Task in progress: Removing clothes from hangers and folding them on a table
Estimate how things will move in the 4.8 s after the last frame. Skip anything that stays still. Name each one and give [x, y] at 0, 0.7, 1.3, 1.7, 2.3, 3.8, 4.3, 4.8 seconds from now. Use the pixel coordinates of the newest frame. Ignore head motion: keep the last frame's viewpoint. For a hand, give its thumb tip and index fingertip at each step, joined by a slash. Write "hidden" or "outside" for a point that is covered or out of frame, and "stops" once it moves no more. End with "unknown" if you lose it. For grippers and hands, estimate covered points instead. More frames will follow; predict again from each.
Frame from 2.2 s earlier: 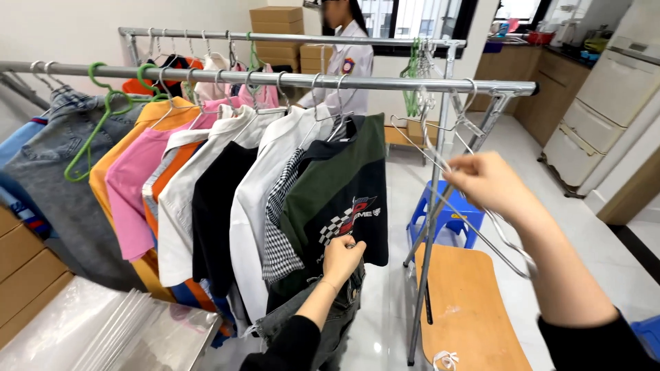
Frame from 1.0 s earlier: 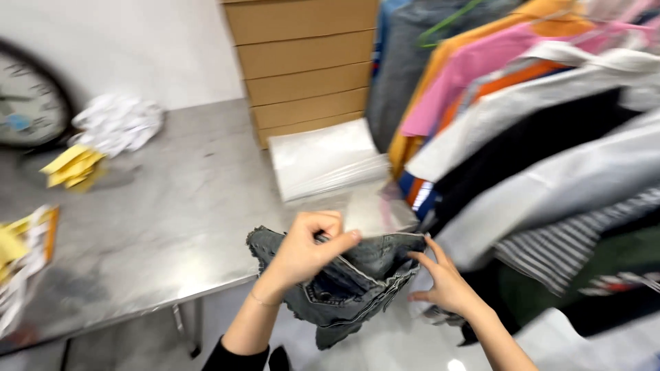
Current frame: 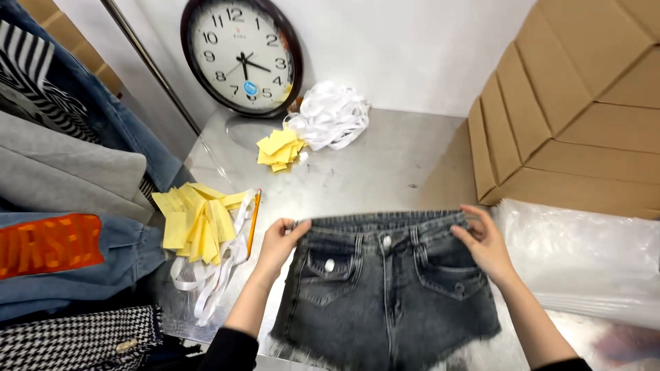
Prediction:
dark gray denim shorts: [387, 289] [395, 272] [367, 284] [397, 283] [399, 281] [390, 277] [384, 282] [381, 281]
left hand: [309, 224]/[299, 230] [315, 260]/[304, 255] [279, 262]/[277, 268] [432, 250]/[429, 251] [364, 216]/[352, 203] [369, 350]/[351, 305] [342, 298]/[334, 306] [380, 356]/[376, 330]
right hand: [453, 229]/[461, 207] [445, 274]/[452, 252] [437, 300]/[439, 281] [452, 277]/[436, 287] [444, 286]/[449, 296] [385, 353]/[381, 330] [377, 367]/[376, 339] [415, 355]/[385, 341]

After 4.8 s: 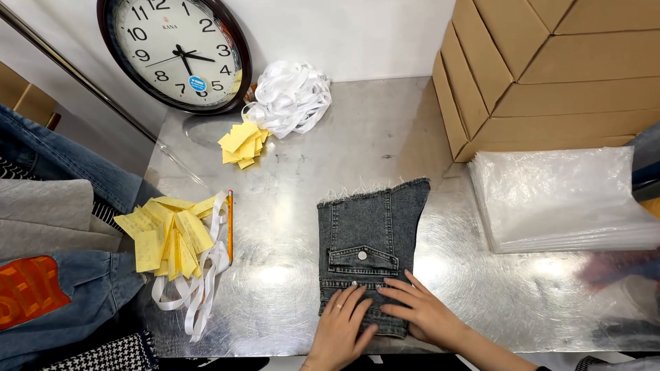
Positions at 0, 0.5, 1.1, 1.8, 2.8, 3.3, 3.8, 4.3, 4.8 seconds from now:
dark gray denim shorts: [368, 253] [368, 248] [362, 255] [363, 251] [363, 243] [363, 235] [361, 223] [368, 202] [384, 123]
left hand: [378, 325]/[371, 301] [342, 312]/[351, 296] [355, 285]/[346, 288] [378, 312]/[365, 287] [363, 276]/[361, 257] [369, 273]/[354, 245] [358, 224]/[338, 204] [352, 226]/[376, 193] [370, 133]/[389, 109]
right hand: [413, 316]/[381, 310] [410, 313]/[392, 296] [389, 282]/[390, 259] [379, 288]/[380, 281] [365, 260]/[372, 258] [368, 251]/[369, 237] [367, 249]/[362, 208] [377, 226]/[380, 192] [403, 145]/[407, 121]

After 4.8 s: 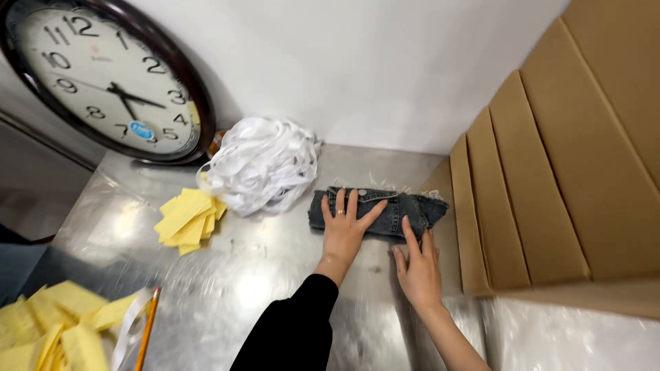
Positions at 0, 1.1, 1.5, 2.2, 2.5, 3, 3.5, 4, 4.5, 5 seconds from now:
dark gray denim shorts: [376, 212] [392, 158] stops
left hand: [357, 219]/[386, 199] [387, 215]/[371, 162] [411, 370]/[408, 314] unknown
right hand: [396, 248]/[406, 219] [434, 240]/[428, 216] outside unknown

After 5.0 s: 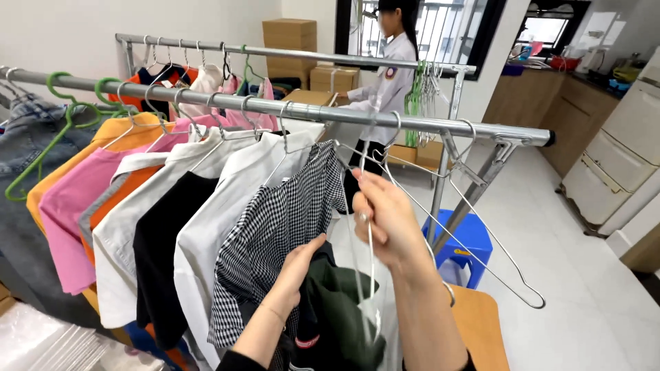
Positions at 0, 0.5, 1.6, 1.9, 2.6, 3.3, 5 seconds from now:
silver wire hanger: [366, 232] [393, 210] [430, 239] hidden hidden hidden hidden
black and green racing shirt: [335, 314] [335, 288] outside outside outside outside outside
left hand: [324, 235]/[325, 243] [340, 220]/[336, 224] [287, 299]/[278, 312] outside unknown
right hand: [360, 178]/[349, 175] [390, 180]/[383, 178] [338, 339]/[338, 318] outside outside outside unknown

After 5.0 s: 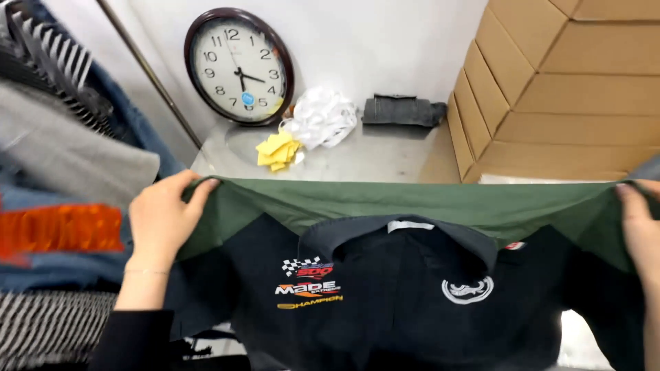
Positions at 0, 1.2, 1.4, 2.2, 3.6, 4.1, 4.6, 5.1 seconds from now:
black and green racing shirt: [397, 278] [387, 238] [387, 229] [372, 236] [383, 242] [386, 247] [389, 253] [390, 256]
white ribbon strip: hidden hidden hidden hidden [312, 234] [316, 236] [244, 222] [251, 215]
left hand: [213, 182]/[204, 187] [350, 182]/[343, 194] [358, 166]/[353, 177] [232, 250]/[214, 254] [284, 271]/[289, 271] [321, 277]/[310, 273] [223, 242]/[199, 223] [349, 236]/[349, 217]

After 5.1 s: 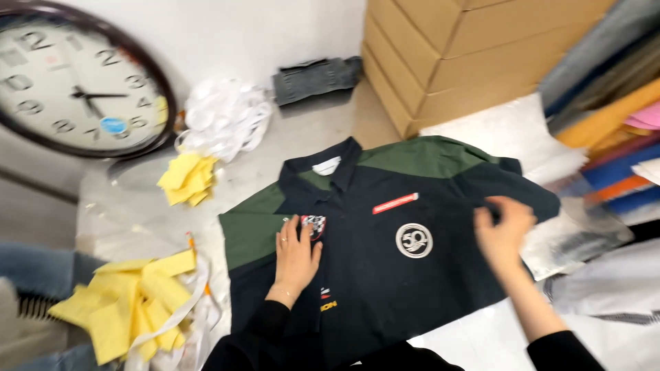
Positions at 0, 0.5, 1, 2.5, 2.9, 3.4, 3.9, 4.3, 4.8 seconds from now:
black and green racing shirt: [366, 247] [373, 235] [359, 242] [356, 245] [357, 244] [357, 241] [355, 232] [352, 229] [366, 266]
left hand: [318, 245]/[310, 225] [318, 220]/[302, 203] [361, 189]/[375, 200] [367, 199]/[362, 213] [360, 208]/[345, 208] [252, 207]/[233, 202] [237, 208]/[229, 210] [228, 210]/[224, 207] [253, 267]/[237, 254]
right hand: [479, 210]/[486, 202] [535, 183]/[540, 183] [416, 269]/[402, 227] [416, 264]/[422, 263] [427, 205]/[427, 206] [418, 151]/[422, 144] [416, 144]/[412, 139] [435, 140]/[429, 136] [443, 177]/[433, 167]

